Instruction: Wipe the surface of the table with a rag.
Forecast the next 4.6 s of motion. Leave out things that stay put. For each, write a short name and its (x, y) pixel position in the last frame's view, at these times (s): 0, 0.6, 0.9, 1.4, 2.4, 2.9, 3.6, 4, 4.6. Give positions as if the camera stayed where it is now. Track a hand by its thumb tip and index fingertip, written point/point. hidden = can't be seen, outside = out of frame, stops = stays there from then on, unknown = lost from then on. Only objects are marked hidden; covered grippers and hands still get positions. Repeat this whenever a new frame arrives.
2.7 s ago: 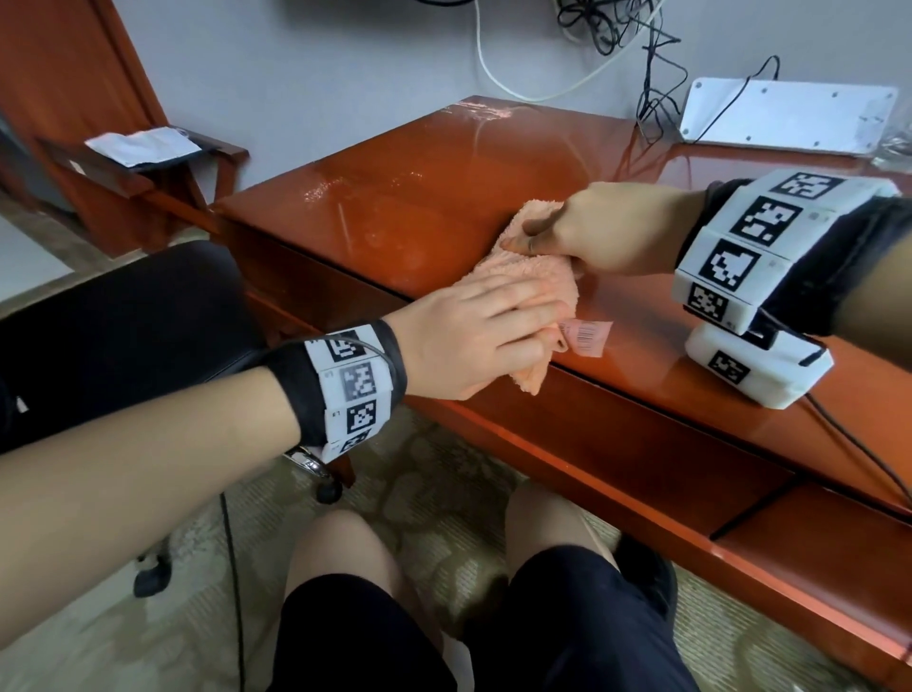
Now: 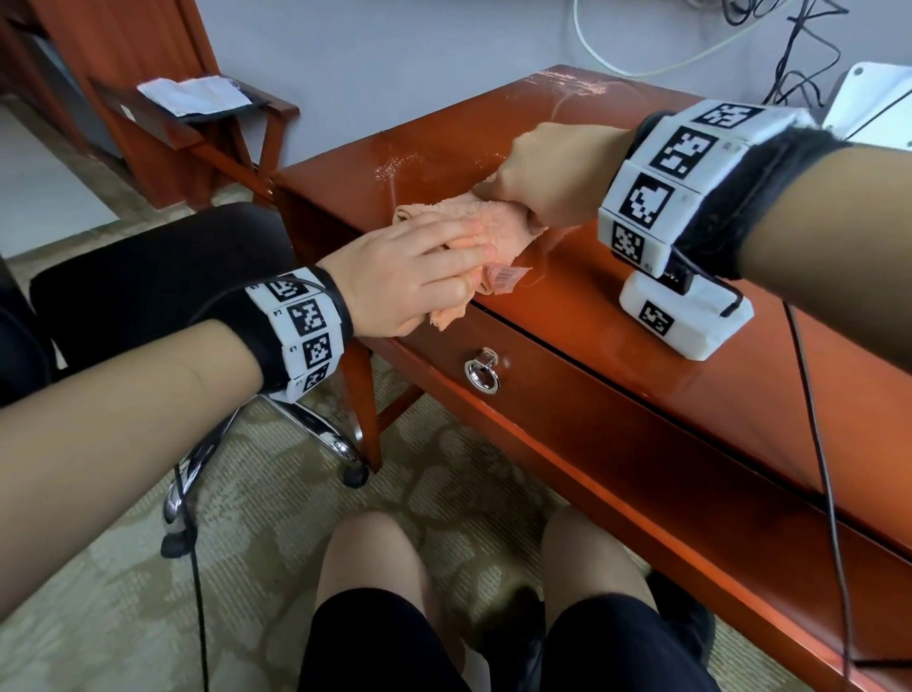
peach-colored rag: (473, 240) (450, 224) (485, 219) (457, 205) (443, 186) (416, 180) (383, 173) (378, 169) (366, 164)
left hand: (440, 294)/(457, 282) (414, 296)/(421, 283) (474, 234)/(459, 233) (455, 228)/(459, 202) (391, 223)/(444, 182) (367, 215)/(411, 176) (343, 201)/(384, 167) (342, 202)/(380, 164) (330, 193)/(366, 158)
right hand: (531, 218)/(492, 188) (507, 216)/(479, 185) (513, 219)/(507, 197) (495, 201)/(469, 182) (541, 198)/(444, 164) (517, 188)/(411, 163) (463, 182)/(384, 153) (473, 172)/(375, 147) (461, 171)/(359, 140)

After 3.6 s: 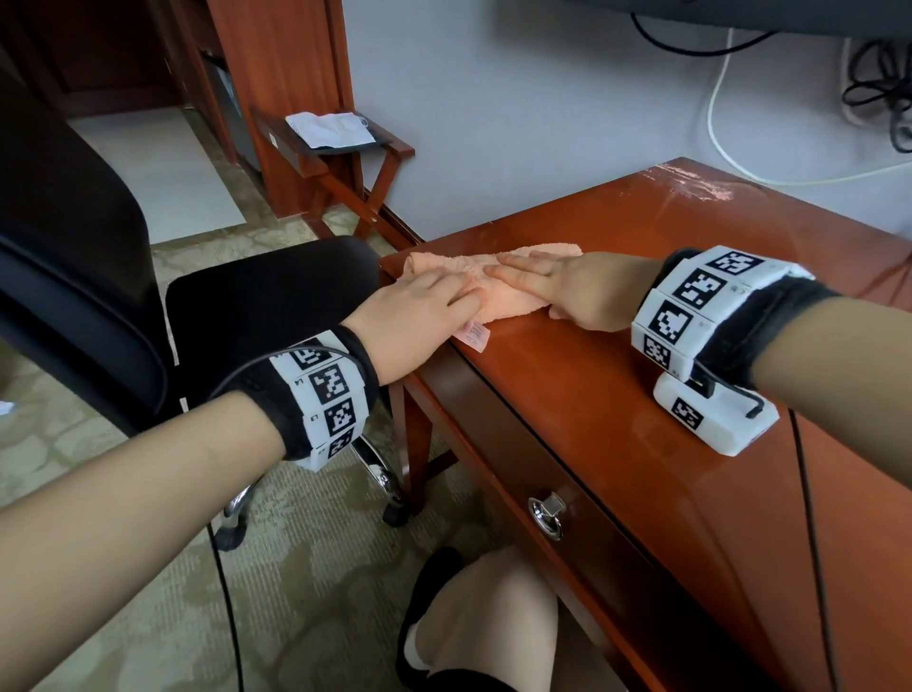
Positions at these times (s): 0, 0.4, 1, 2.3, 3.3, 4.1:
peach-colored rag: (484, 284) (480, 278) (470, 268) (465, 235) (509, 259) (550, 267)
left hand: (442, 310)/(487, 280) (441, 308)/(483, 275) (431, 295)/(471, 264) (429, 251)/(456, 234) (469, 285)/(501, 264) (505, 283)/(541, 271)
right hand: (562, 302)/(489, 262) (574, 292)/(482, 254) (561, 285)/(467, 242) (518, 238)/(461, 206) (582, 261)/(500, 238) (602, 277)/(548, 245)

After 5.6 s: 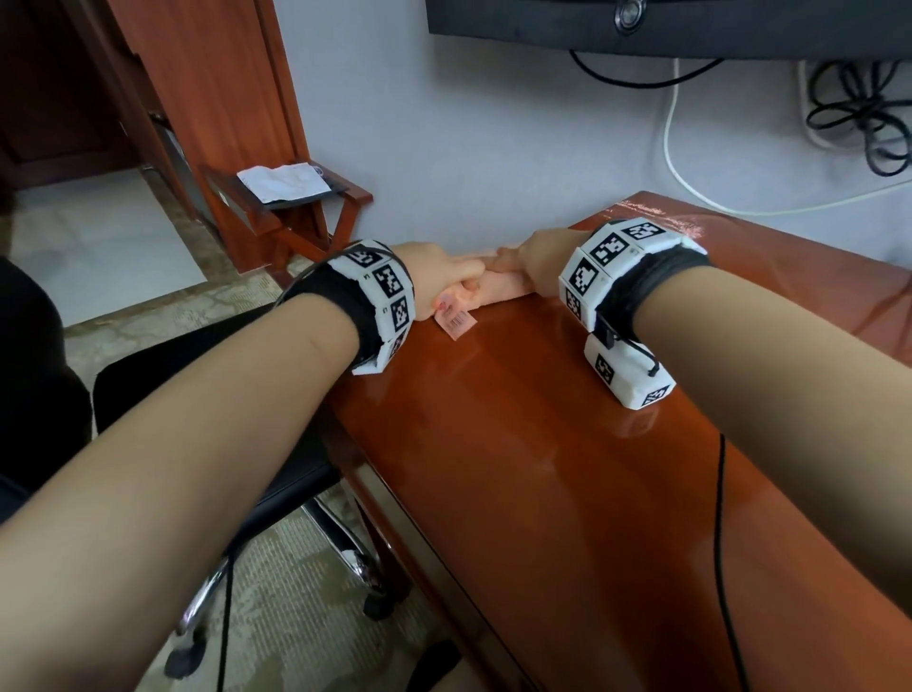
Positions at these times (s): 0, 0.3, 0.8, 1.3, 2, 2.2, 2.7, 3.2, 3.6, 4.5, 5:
peach-colored rag: (483, 280) (493, 292) (511, 315) (534, 343) (572, 387) (568, 378) (571, 367) (570, 368) (628, 357) (721, 350) (693, 325)

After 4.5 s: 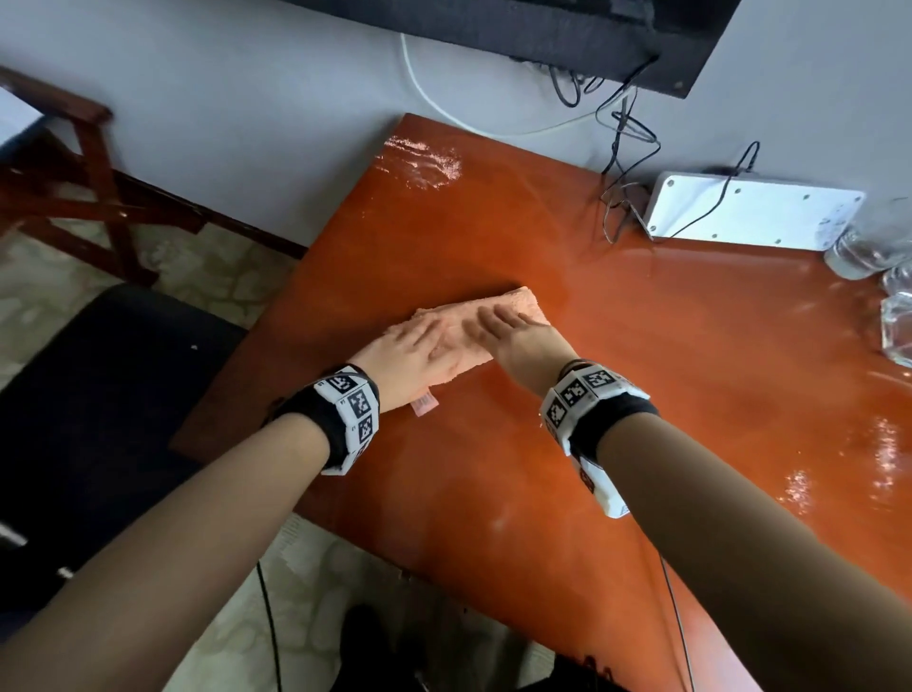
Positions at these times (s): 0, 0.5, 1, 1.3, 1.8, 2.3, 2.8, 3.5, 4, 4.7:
peach-colored rag: (463, 332) (450, 306) (425, 272) (410, 256) (400, 237) (396, 224) (395, 209) (397, 180) stops
left hand: (429, 364)/(453, 342) (416, 333)/(448, 300) (390, 304)/(425, 268) (377, 284)/(408, 248) (368, 259)/(399, 226) (364, 246)/(393, 212) (362, 226)/(394, 196) (365, 194)/(397, 164) (374, 205)/(398, 164) (380, 195)/(392, 169)
right hand: (500, 339)/(467, 308) (493, 308)/(451, 280) (465, 268)/(422, 250) (444, 249)/(404, 233) (434, 230)/(399, 214) (430, 219)/(394, 202) (424, 206)/(391, 185) (429, 175)/(395, 154) stops

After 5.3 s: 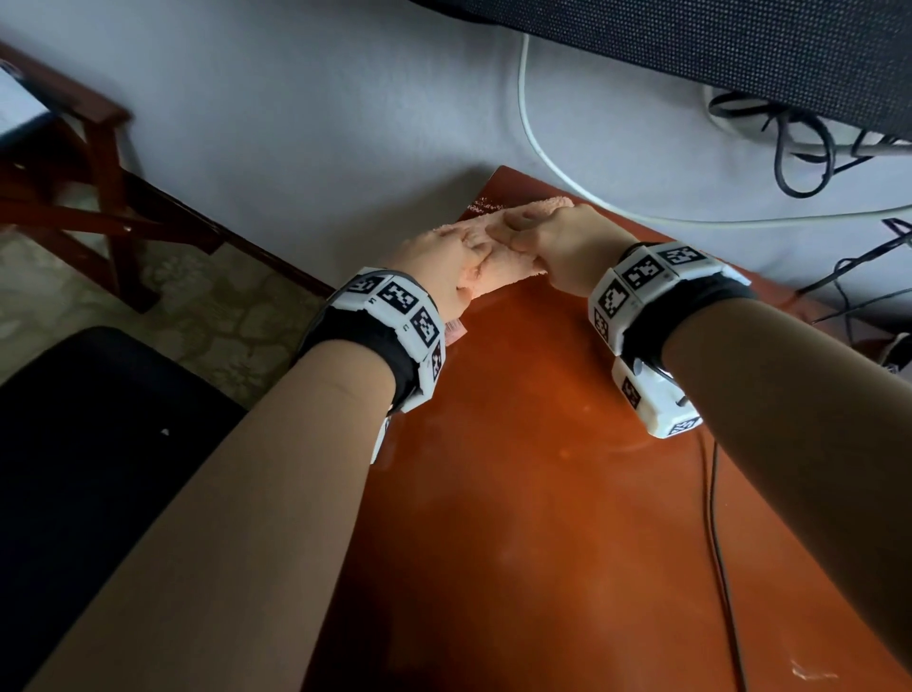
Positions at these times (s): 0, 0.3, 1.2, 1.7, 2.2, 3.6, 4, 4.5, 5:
peach-colored rag: (490, 251) (488, 247) (486, 226) (475, 207) (473, 195) (460, 197) (444, 210) (430, 230) (407, 255)
left hand: (465, 275)/(485, 237) (465, 272)/(483, 235) (477, 271)/(476, 242) (488, 248)/(482, 220) (478, 247)/(479, 201) (460, 247)/(458, 213) (445, 258)/(442, 231) (427, 276)/(429, 245) (409, 311)/(412, 266)
right hand: (544, 242)/(484, 210) (543, 241)/(484, 211) (534, 215)/(476, 196) (524, 200)/(473, 182) (526, 181)/(471, 165) (480, 181)/(464, 167) (473, 190)/(454, 183) (451, 216)/(444, 207) (440, 233)/(435, 230)

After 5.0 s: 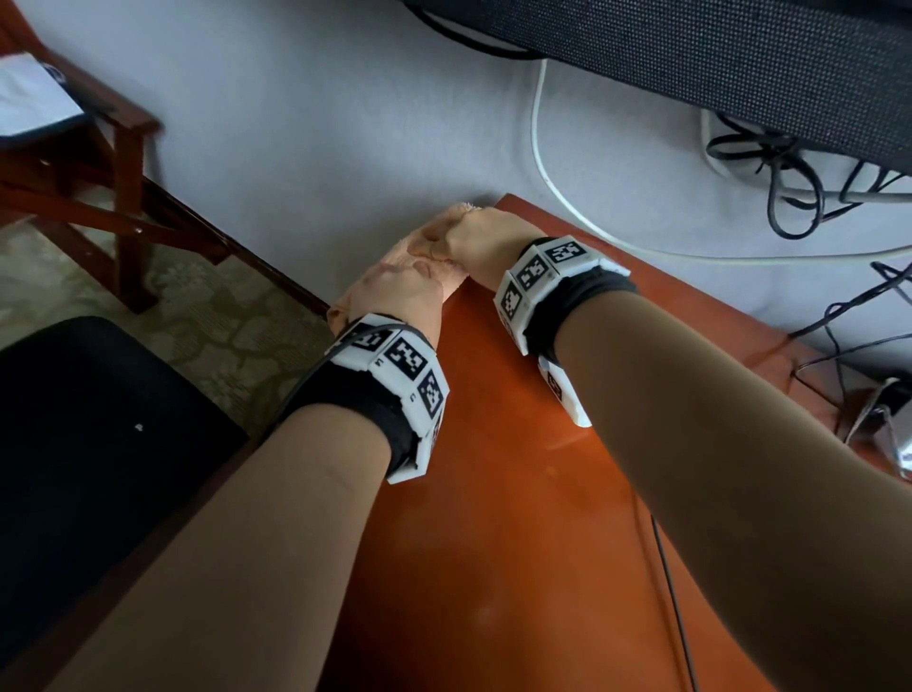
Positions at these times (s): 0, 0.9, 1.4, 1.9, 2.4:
peach-colored rag: (410, 264) (386, 292) (373, 311) (374, 319) (394, 319)
left hand: (406, 315)/(414, 274) (383, 340)/(386, 290) (367, 364)/(377, 295) (379, 401)/(377, 326) (381, 369)/(366, 298)
right hand: (444, 247)/(440, 245) (404, 281)/(393, 260) (429, 317)/(375, 282) (456, 362)/(375, 299) (459, 282)/(474, 281)

